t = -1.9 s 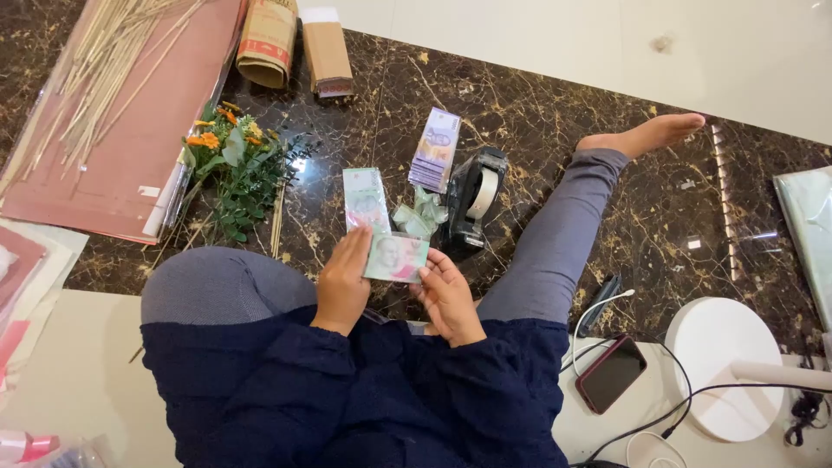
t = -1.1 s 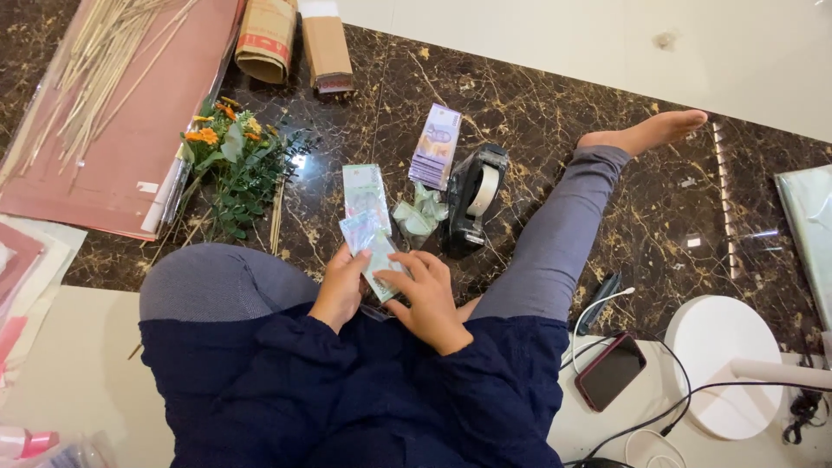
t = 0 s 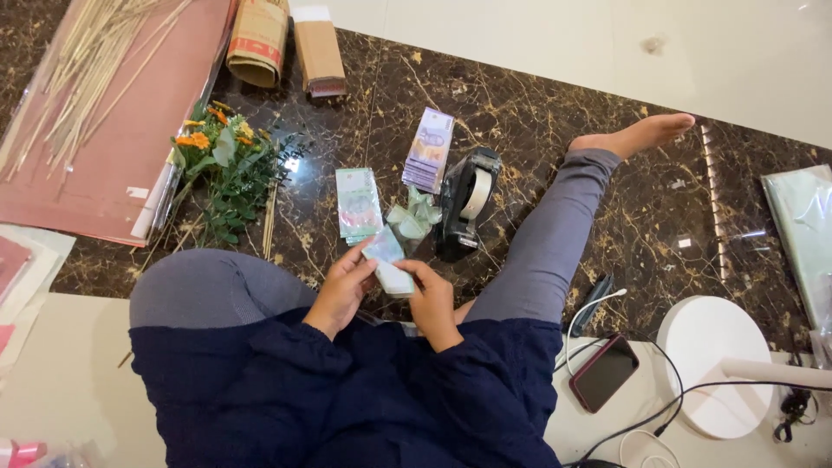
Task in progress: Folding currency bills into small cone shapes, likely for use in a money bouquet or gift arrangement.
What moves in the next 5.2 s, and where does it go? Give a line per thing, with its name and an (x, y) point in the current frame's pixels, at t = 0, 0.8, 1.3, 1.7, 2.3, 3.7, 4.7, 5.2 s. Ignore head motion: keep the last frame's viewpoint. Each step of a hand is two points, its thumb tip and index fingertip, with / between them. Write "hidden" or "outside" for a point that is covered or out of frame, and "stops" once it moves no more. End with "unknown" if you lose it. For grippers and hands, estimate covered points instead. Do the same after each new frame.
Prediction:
green banknote in a clear sleeve: (389, 261) (387, 276) (393, 276) (391, 280) (406, 280) (406, 277) (398, 267) (420, 276)
left hand: (375, 262)/(373, 237) (383, 260)/(387, 259) (374, 260)/(388, 257) (375, 260)/(390, 256) (383, 269)/(394, 261) (389, 272)/(394, 257) (387, 266)/(390, 252) (414, 297)/(401, 237)
right hand: (406, 280)/(397, 267) (407, 281)/(405, 265) (415, 277)/(406, 265) (414, 277)/(402, 265) (423, 276)/(418, 262) (419, 276)/(418, 266) (424, 266)/(428, 253) (432, 280)/(422, 269)

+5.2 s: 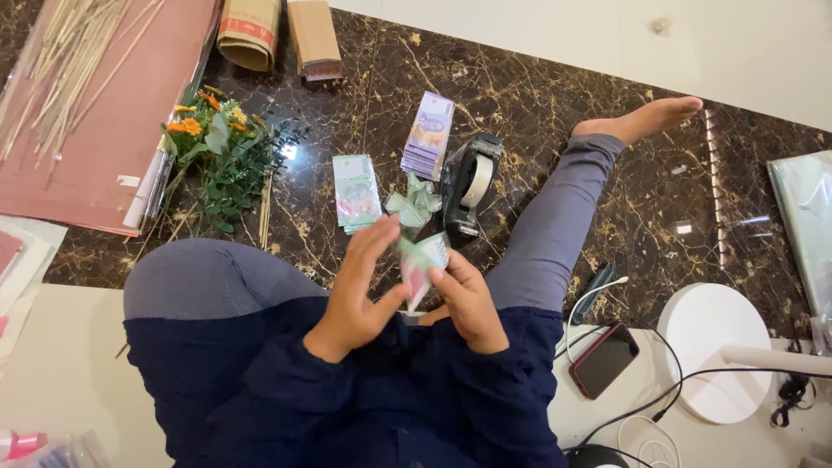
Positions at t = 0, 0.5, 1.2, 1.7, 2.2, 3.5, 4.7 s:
green banknote in a clear sleeve: (420, 265) (395, 269) (411, 279) (410, 276) (411, 279) (422, 279) (421, 282)
left hand: (414, 287)/(401, 226) (403, 285)/(389, 271) (408, 295)/(412, 284) (403, 289)/(408, 274) (399, 289)/(400, 281) (414, 306)/(414, 298) (410, 298)/(412, 289)
right hand: (432, 269)/(422, 258) (422, 303)/(428, 262) (435, 297)/(437, 278) (450, 290)/(449, 279) (450, 291)/(453, 284) (451, 291)/(448, 274) (439, 303)/(445, 273)

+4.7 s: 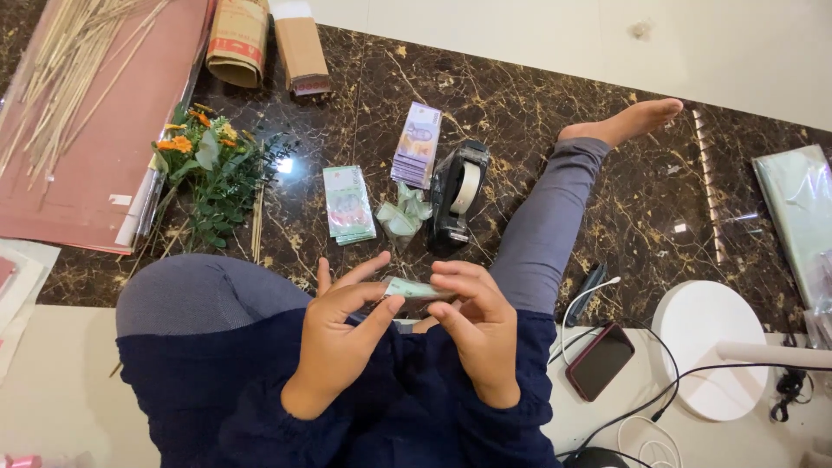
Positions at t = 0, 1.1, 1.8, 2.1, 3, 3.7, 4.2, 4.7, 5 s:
green banknote in a clear sleeve: (411, 289) (409, 291) (410, 295) (397, 303) (397, 296) stops
left hand: (400, 305)/(402, 296) (396, 303)/(402, 298) (400, 310)/(401, 305) (406, 322)/(405, 308) (386, 314)/(381, 304) (388, 313)/(387, 306) stops
right hand: (429, 310)/(434, 280) (445, 296)/(443, 287) (424, 310)/(427, 284) (416, 308)/(418, 297) (463, 238)/(465, 235) (461, 249)/(459, 251) stops

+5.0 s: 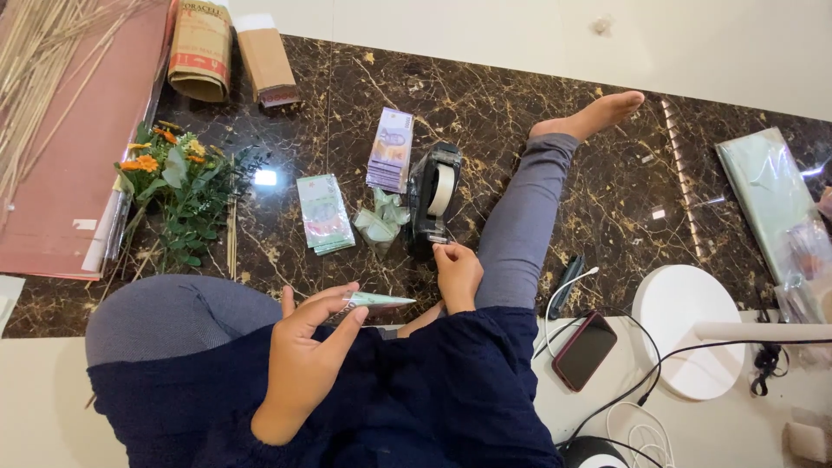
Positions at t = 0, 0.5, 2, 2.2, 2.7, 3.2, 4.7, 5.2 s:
green banknote in a clear sleeve: (374, 302) (373, 301) (379, 306) (379, 307) (379, 315) (376, 317) (363, 319) (367, 315)
left hand: (363, 317)/(361, 311) (361, 316)/(361, 314) (364, 317)/(369, 308) (364, 320)/(368, 314) (370, 324)/(370, 315) (371, 324)/(371, 314) (378, 330)/(384, 324) (377, 331)/(384, 317)
right hand: (439, 249)/(442, 256) (440, 258)/(442, 260) (419, 307)/(430, 276) (421, 309)/(431, 278) (424, 300)/(414, 292) (411, 302)/(400, 290) (386, 314)/(379, 278) (389, 311)/(385, 276)

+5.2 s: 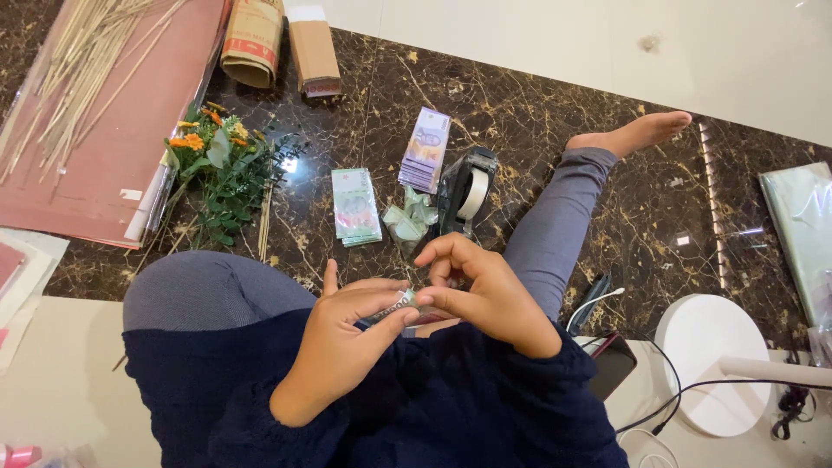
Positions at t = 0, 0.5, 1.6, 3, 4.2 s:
green banknote in a clear sleeve: (400, 302) (411, 290) (419, 283) (361, 283) (415, 227)
left hand: (409, 318)/(416, 305) (410, 321)/(413, 319) (407, 314)/(398, 319) (366, 304)/(357, 302) (356, 274)/(346, 252)
right hand: (423, 300)/(421, 265) (423, 293)/(422, 269) (449, 291)/(439, 266) (409, 310)/(407, 315) (409, 246)/(415, 242)

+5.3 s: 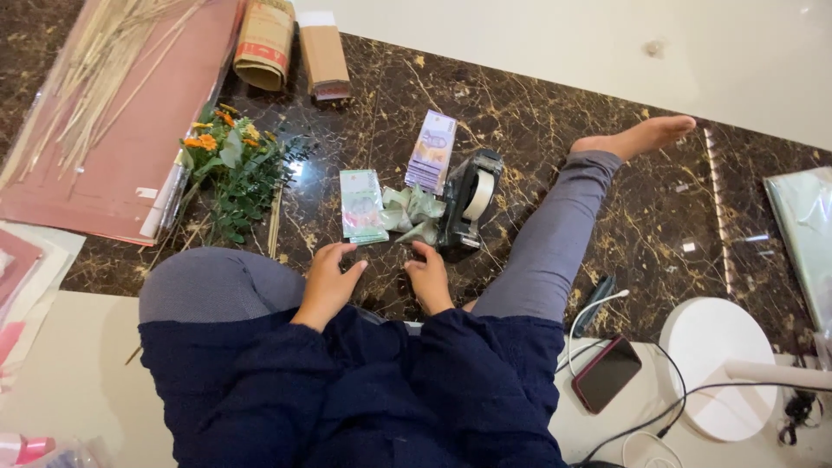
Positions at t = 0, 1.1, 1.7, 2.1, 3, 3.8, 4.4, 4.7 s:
stack of green banknotes: (363, 205) (349, 199) (345, 198) (332, 213) stops
left hand: (364, 261)/(355, 245) (366, 251)/(376, 229) (362, 232)/(374, 207) (360, 246)/(366, 223) (367, 256)/(364, 241) (276, 252)/(264, 259) (264, 248)/(251, 256) (331, 287)/(320, 299)
right hand: (406, 265)/(416, 244) (402, 279)/(400, 268) (402, 272)/(402, 262) (406, 259)/(407, 241) (409, 261)/(411, 235) (398, 277)/(395, 265) stops

